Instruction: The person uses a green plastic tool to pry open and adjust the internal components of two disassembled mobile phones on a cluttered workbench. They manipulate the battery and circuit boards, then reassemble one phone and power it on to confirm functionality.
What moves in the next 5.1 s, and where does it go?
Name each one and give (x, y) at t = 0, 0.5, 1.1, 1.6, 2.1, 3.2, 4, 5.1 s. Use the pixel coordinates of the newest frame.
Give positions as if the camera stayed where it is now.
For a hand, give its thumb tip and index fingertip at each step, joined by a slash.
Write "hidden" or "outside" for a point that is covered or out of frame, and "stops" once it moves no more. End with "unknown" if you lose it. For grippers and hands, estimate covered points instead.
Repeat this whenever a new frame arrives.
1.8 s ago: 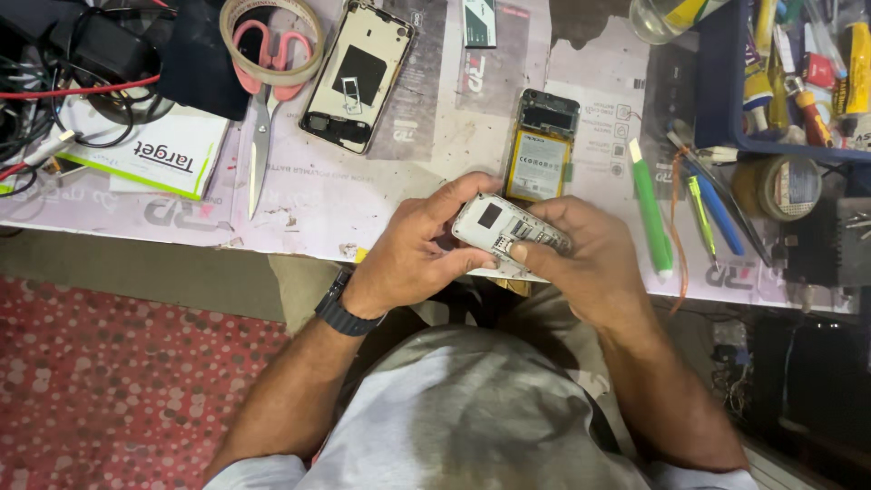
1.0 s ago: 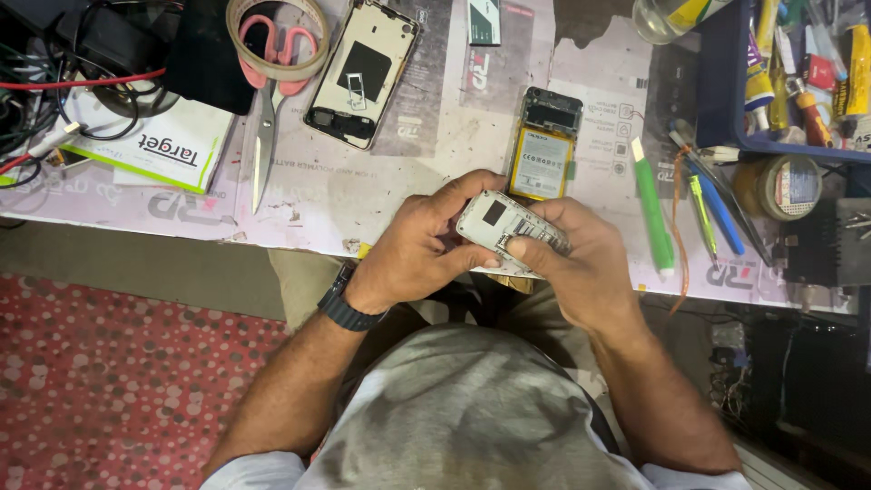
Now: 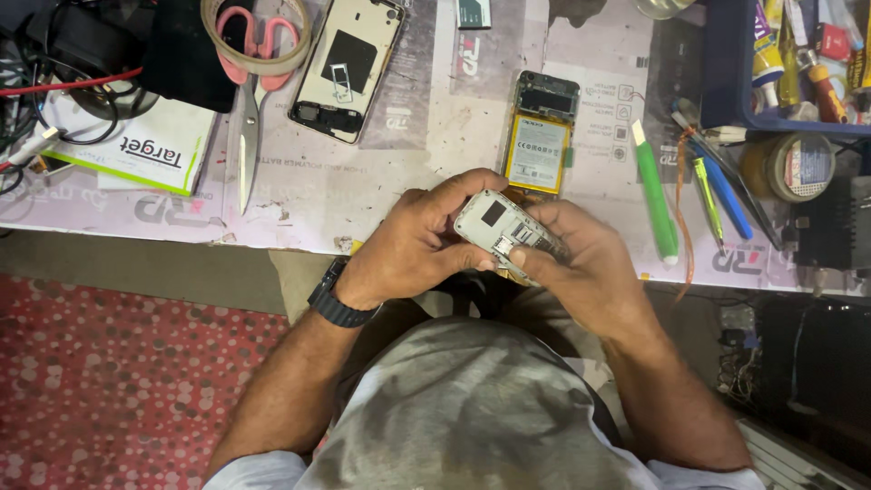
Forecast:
right hand: (515, 257)/(514, 230) (510, 257)/(514, 237) (507, 255)/(513, 236) (506, 253)/(512, 240) (504, 254)/(514, 234) (515, 261)/(521, 216) (509, 253)/(498, 239) (518, 256)/(526, 234)

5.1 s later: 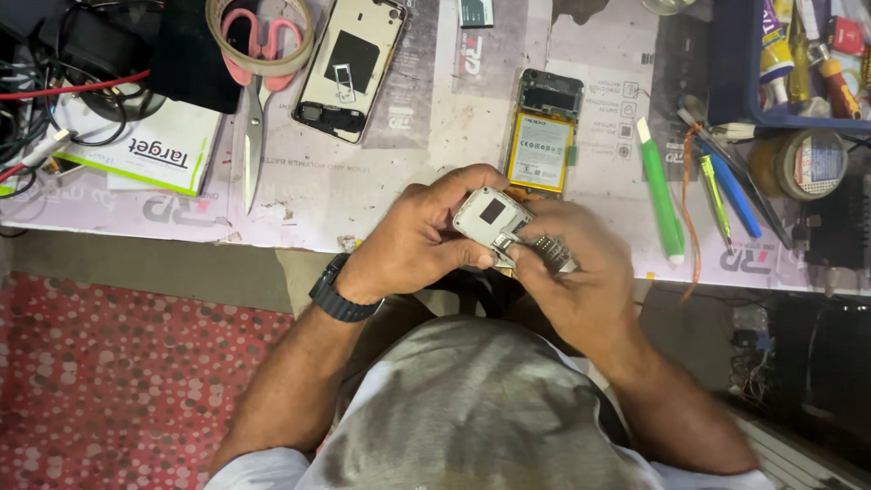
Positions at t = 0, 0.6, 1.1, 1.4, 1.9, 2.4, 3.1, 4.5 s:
green plastic utility knife: (660, 189) (660, 189) (660, 189) (660, 189) (671, 178) (703, 155) (793, 226) (658, 226)
left hand: (494, 258)/(505, 183) (494, 255)/(504, 177) (495, 255)/(496, 181) (486, 249)/(482, 176) (488, 255)/(490, 187) (494, 255)/(502, 180) (496, 263)/(510, 190) (490, 267)/(505, 189)
right hand: (518, 252)/(526, 230) (522, 246)/(538, 224) (505, 235)/(525, 195) (666, 205)/(687, 178) (661, 195)/(682, 182) (693, 171)/(696, 147) (720, 215)/(699, 193) (645, 193)/(610, 168)

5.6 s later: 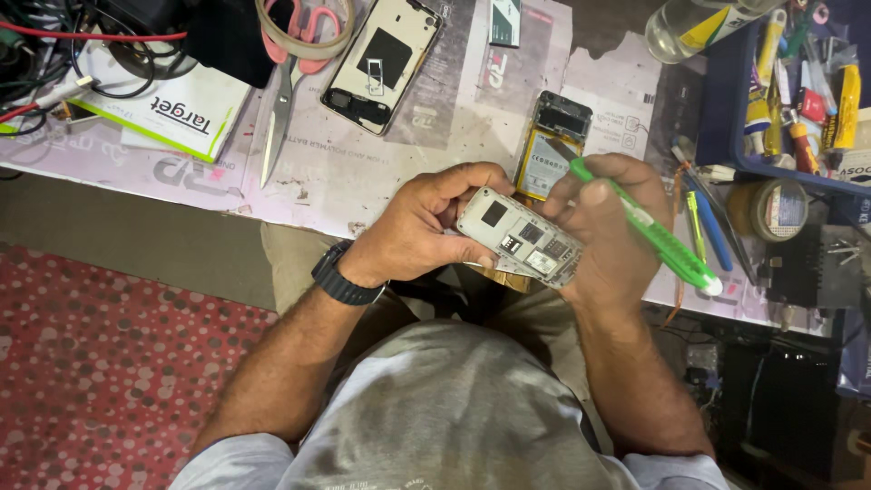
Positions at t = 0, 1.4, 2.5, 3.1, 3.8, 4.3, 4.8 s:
small keypad mobile phone: (520, 238) (451, 209) (459, 211) stops
green plastic utility knife: (644, 225) (584, 292) (565, 237) (571, 228) (569, 228) (577, 239) (559, 257)
left hand: (492, 264)/(510, 187) (440, 149)/(499, 159) (448, 155)/(500, 172) (451, 157)/(505, 171) (451, 158)/(505, 175) stops
right hand: (595, 186)/(596, 170) (516, 252)/(517, 229) (493, 219)/(494, 198) (495, 215)/(497, 198) (493, 217)/(495, 199) (497, 222)/(501, 209) (484, 233)/(486, 216)

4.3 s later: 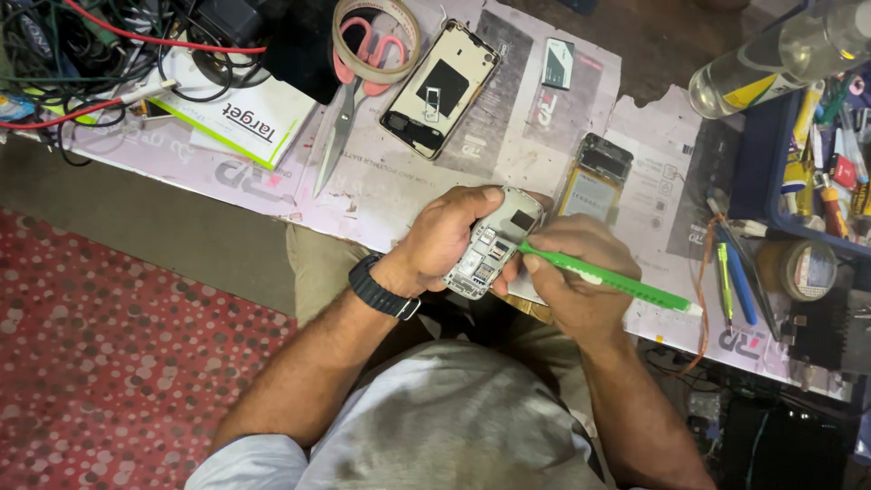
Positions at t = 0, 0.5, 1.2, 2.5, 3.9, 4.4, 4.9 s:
green plastic utility knife: (608, 279) (591, 295) (586, 291) (593, 290) (590, 290) (591, 295) (589, 299)
right hand: (531, 254)/(536, 242) (517, 263)/(523, 247) stops

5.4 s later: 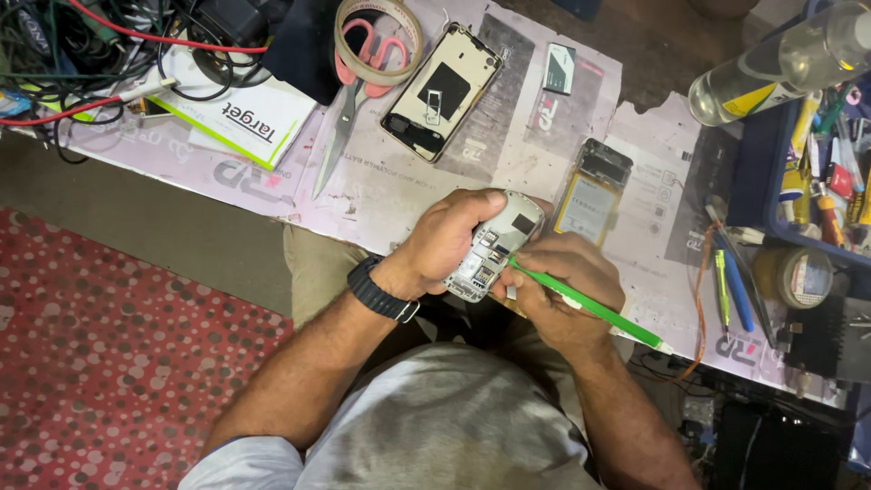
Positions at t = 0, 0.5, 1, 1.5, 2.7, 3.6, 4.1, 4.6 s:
green plastic utility knife: (589, 305) (591, 305) (588, 304) (583, 305) (582, 304) (586, 308) (706, 293) hidden
left hand: (494, 194)/(533, 221) (493, 193)/(533, 219) (493, 192)/(533, 216) (492, 194)/(533, 217) (493, 193)/(537, 210) (492, 191)/(531, 209) (483, 175)/(540, 202) (478, 183)/(536, 200)
right hand: (516, 269)/(523, 256) (516, 267)/(527, 256) (513, 266)/(525, 255) (510, 267)/(520, 255) (511, 266)/(519, 253) (513, 265)/(524, 255) (700, 240)/(696, 224) (543, 97)/(564, 39)

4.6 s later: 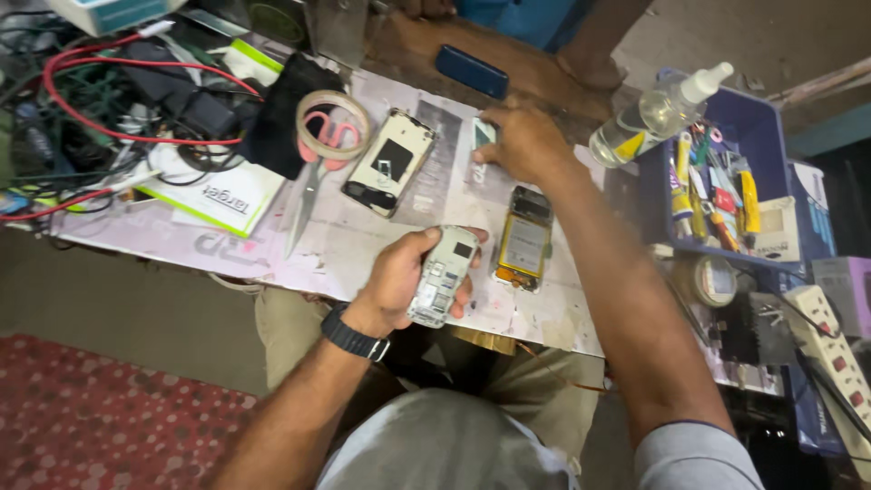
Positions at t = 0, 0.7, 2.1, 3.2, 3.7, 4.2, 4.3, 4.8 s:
small keypad mobile phone: (442, 276) (445, 276) (448, 280) (440, 259) (449, 242) stops
small green and white phone battery: (485, 137) (496, 183) (484, 291) (438, 273) hidden hidden hidden hidden
left hand: (433, 230)/(482, 239) (438, 235)/(483, 242) (442, 237)/(480, 254) (435, 226)/(467, 214) (445, 231)/(452, 214) (456, 239)/(452, 230) (454, 240)/(452, 230) (451, 249)/(461, 221)
right hand: (476, 160)/(484, 117) (484, 196)/(489, 171) (502, 293)/(504, 271) (432, 284)/(455, 266) (465, 270)/(460, 258) (470, 271)/(464, 263) (469, 273)/(465, 266) (464, 265)/(461, 262)

